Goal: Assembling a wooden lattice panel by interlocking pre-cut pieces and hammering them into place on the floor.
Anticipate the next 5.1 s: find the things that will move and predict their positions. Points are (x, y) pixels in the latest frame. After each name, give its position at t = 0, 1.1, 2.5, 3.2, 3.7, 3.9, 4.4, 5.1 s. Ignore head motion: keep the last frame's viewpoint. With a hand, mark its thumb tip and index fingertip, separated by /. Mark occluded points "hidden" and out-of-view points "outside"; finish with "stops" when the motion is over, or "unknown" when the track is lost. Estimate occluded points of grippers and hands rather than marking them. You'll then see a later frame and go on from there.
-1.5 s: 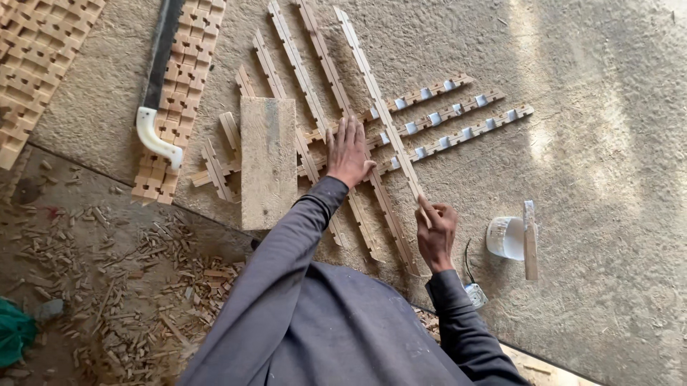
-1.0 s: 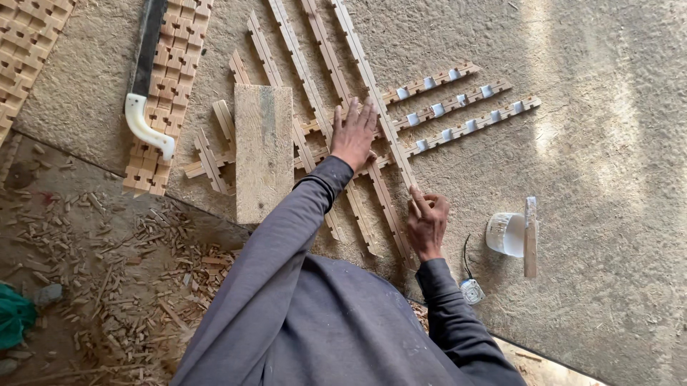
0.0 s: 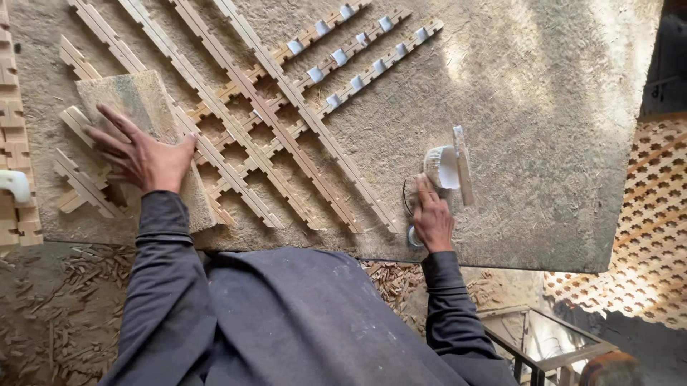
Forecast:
rectangular wooden block: (148, 152) (342, 119) (313, 101) (324, 74) (319, 89) (312, 110) (324, 118) (342, 123)
white glue cup: (442, 167) (480, 163) stops
left hand: (198, 135)/(95, 110) (270, 157)/(223, 116) stops
right hand: (418, 199)/(420, 176) (348, 145)/(347, 96) (320, 115)/(306, 71) (328, 102)/(317, 47) (328, 109)/(315, 58) (319, 130)/(304, 81) (328, 137)/(321, 92) (345, 146)/(343, 101)

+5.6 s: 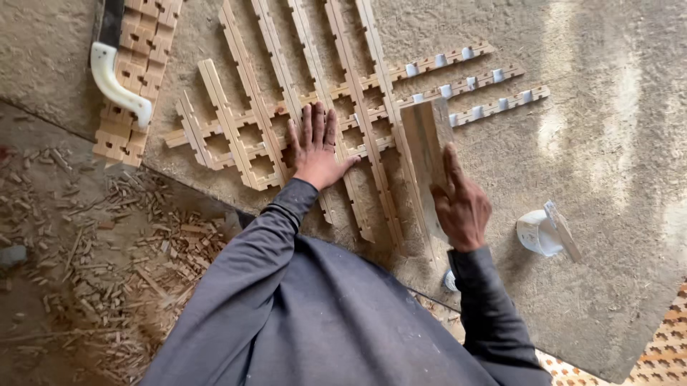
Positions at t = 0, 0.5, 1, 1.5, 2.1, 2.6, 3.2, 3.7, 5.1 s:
rectangular wooden block: (429, 166) (423, 181) (320, 142) (323, 137) (310, 120) stops
pale notched wooden strip: (394, 120) (394, 120) (394, 120) (394, 120) (398, 116) (395, 112) (397, 109) (390, 102) (396, 114)
left hand: (357, 161)/(332, 110) (357, 161)/(332, 110) (334, 118)/(290, 81) (313, 132)/(278, 95) (389, 153)/(386, 134) (387, 147)/(388, 135) (387, 135)/(390, 129) (384, 133)/(386, 128) (390, 121)/(383, 58)
right hand: (436, 184)/(453, 148) (430, 195)/(443, 160) (325, 159)/(339, 125) (335, 137)/(350, 111) (411, 162)/(418, 153) (409, 167)/(418, 157) (406, 158)/(403, 143) (404, 164)/(401, 145) (405, 139)/(415, 152)

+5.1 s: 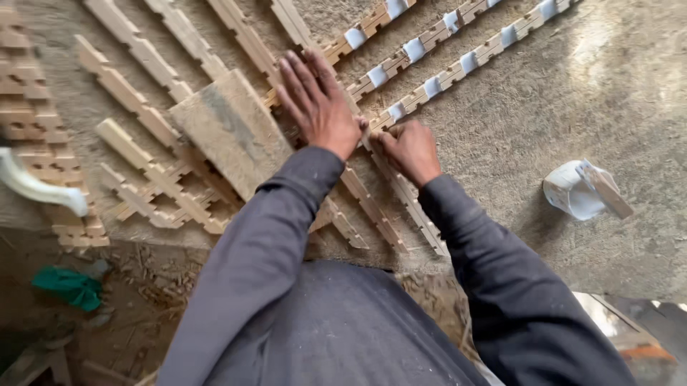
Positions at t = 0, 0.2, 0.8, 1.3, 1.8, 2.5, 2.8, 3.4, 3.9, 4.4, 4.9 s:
rectangular wooden block: (245, 145) (245, 145) (322, 196) (412, 197) (444, 180) (388, 181) (384, 187) (389, 178) (299, 225) (247, 190) (247, 194)
left hand: (348, 121)/(307, 52) (367, 124)/(269, 69) (356, 187)/(262, 129) (344, 157)/(354, 123) (336, 148)/(354, 123) (339, 151)/(350, 117) (336, 146)/(352, 118) (303, 152)/(290, 119) (170, 238)/(141, 221) (137, 231)/(94, 224) (61, 204)/(51, 201)
right hand: (374, 135)/(387, 155) (381, 147)/(389, 175) (338, 274)/(394, 204) (417, 214)/(432, 178) (434, 223)/(470, 197) (394, 200)/(402, 170) (396, 209)/(402, 178) (394, 192)/(400, 163) (295, 233)/(307, 171) (249, 176)/(267, 153) (316, 205)/(329, 179)

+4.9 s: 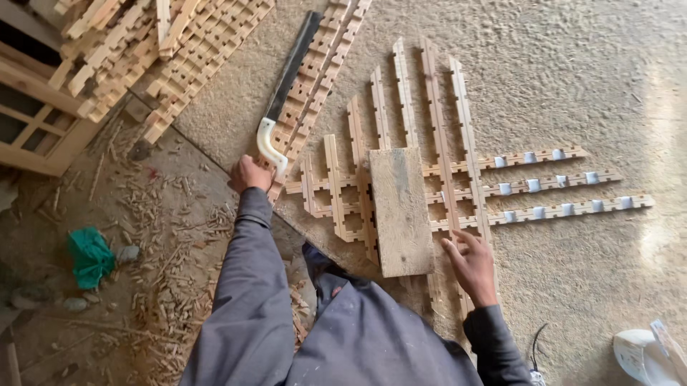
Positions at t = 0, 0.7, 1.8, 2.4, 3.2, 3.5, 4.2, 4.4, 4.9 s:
reddish notched wooden strip: (304, 80) (290, 80) (601, 239) (550, 258) hidden hidden (521, 203) (509, 202) (498, 197)
blue and silver tape measure: (538, 379) (538, 379) (538, 379) outside hidden hidden outside stops
left hand: (260, 166)/(254, 162) (251, 168)/(253, 162) (469, 271)/(472, 258) (474, 267)/(481, 250) (363, 223)/(352, 178) (354, 228)/(345, 180) (345, 212)/(342, 180) (358, 215)/(355, 163) (459, 195)/(467, 153)
right hand: (441, 241)/(452, 232) (463, 262)/(476, 251) (555, 324)/(582, 320) outside unknown

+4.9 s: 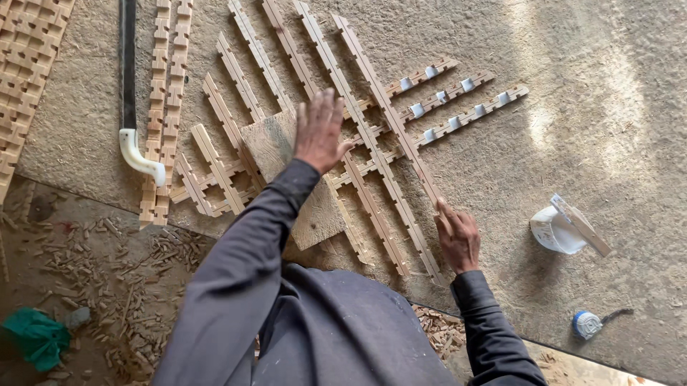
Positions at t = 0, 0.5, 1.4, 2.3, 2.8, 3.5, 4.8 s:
rectangular wooden block: (290, 178) (290, 178) (290, 178) (298, 172) (431, 129) (411, 84) (405, 133)
reddish notched wooden strip: (398, 131) (398, 129) (404, 143) (403, 149) stops
left hand: (350, 143)/(340, 98) (376, 145)/(382, 102) (372, 126)/(389, 94) (331, 165)/(282, 120) (351, 188)/(315, 140) (335, 209)/(295, 170) (323, 210)/(287, 171)
right hand: (438, 220)/(441, 204) (439, 214)/(439, 201) (411, 170)/(412, 147) (347, 202)/(358, 166) (426, 150)/(447, 99) (419, 127)/(417, 86) (415, 158)/(412, 120)

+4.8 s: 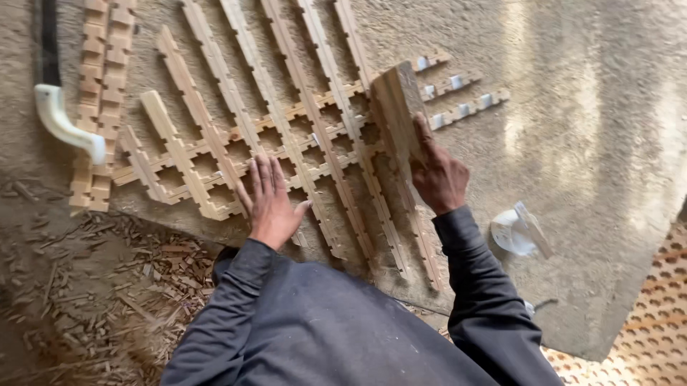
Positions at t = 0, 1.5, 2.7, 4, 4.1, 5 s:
rectangular wooden block: (403, 129) (442, 139) (429, 108) (322, 127) (330, 119) (218, 130)
left hand: (306, 203)/(270, 157) (307, 203)/(272, 155) (308, 203)/(272, 158) (140, 222)/(97, 191) (119, 213)/(76, 180) (74, 189)/(64, 186)
right hand: (411, 157)/(416, 119) (441, 175)/(460, 143) (430, 140)/(447, 96) (323, 151)/(323, 102) (327, 149)/(329, 98) (185, 133)/(212, 111)

